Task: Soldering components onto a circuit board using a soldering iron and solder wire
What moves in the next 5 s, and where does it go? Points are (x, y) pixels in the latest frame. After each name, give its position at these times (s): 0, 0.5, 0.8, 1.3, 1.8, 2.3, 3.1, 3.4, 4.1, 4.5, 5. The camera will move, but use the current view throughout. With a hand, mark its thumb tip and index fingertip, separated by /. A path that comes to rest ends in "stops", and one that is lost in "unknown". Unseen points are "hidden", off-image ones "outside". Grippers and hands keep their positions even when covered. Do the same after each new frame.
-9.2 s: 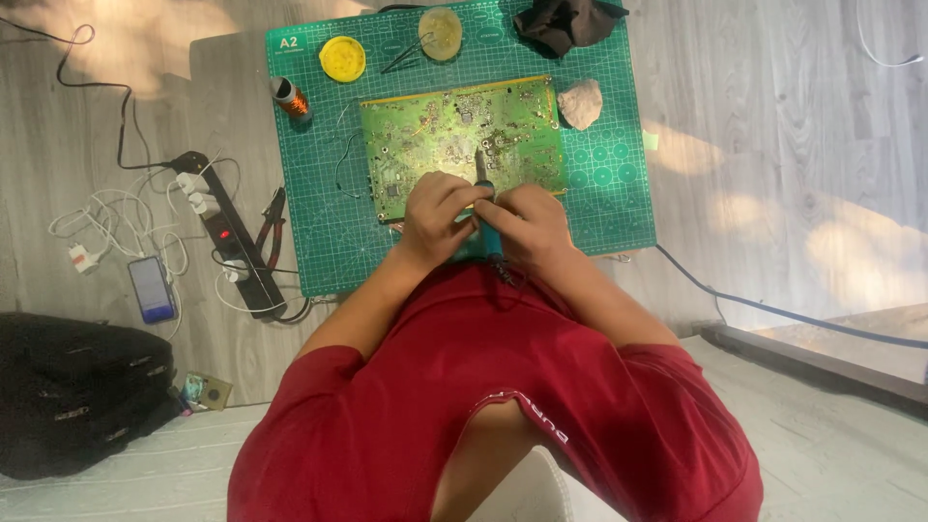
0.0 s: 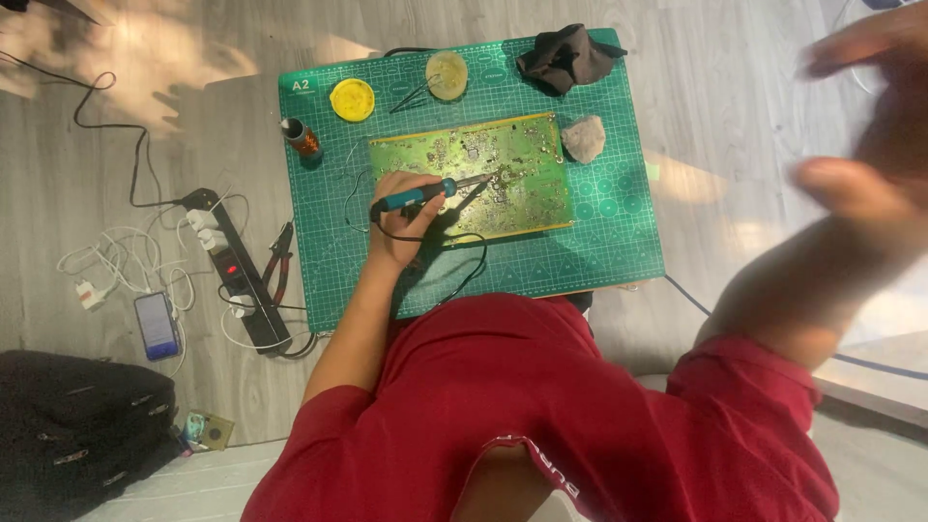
teal-handled soldering iron: (438, 188) (508, 216) (559, 205) (605, 170) (596, 183) (584, 190) stops
left hand: (446, 200)/(441, 184) (524, 214)/(518, 205) (531, 233)/(530, 183) (376, 163)/(378, 151) (360, 162)/(371, 164) (359, 161)/(371, 165) (357, 162)/(371, 165) (356, 162)/(371, 166) (369, 161)/(380, 166) (373, 164)/(379, 162) (379, 166)/(379, 163)
right hand: (793, 160)/(848, 62) (492, 248)/(522, 222) (569, 201)/(569, 195) (642, 162)/(634, 168) (611, 179)/(610, 175) (598, 187)/(594, 183) stops

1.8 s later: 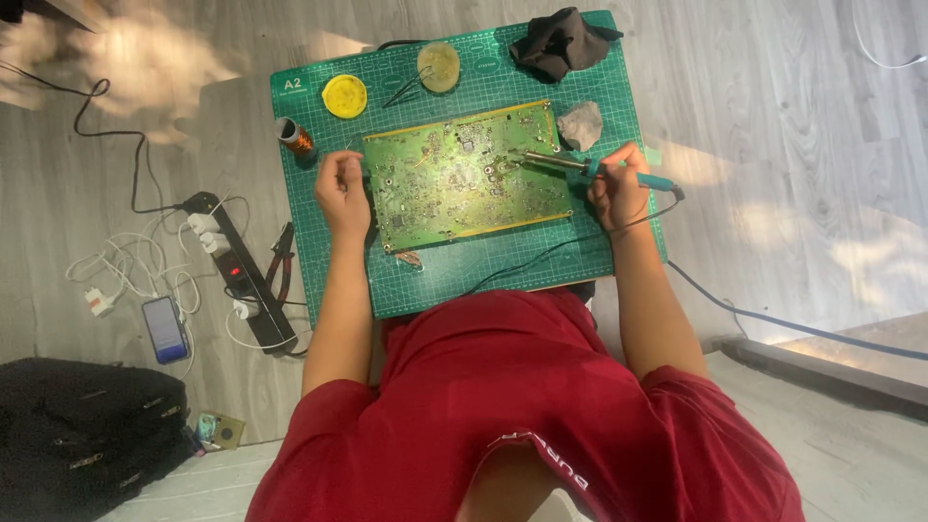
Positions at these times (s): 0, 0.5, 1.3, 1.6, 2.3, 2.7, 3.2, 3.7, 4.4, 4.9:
teal-handled soldering iron: (596, 168) (584, 177) stops
left hand: (351, 158)/(363, 160) (350, 157)/(363, 160) (349, 158)/(363, 161) (348, 158)/(363, 161) (360, 157)/(372, 162) (365, 159)/(371, 157) stops
right hand: (611, 164)/(611, 159) (598, 172)/(594, 168) stops

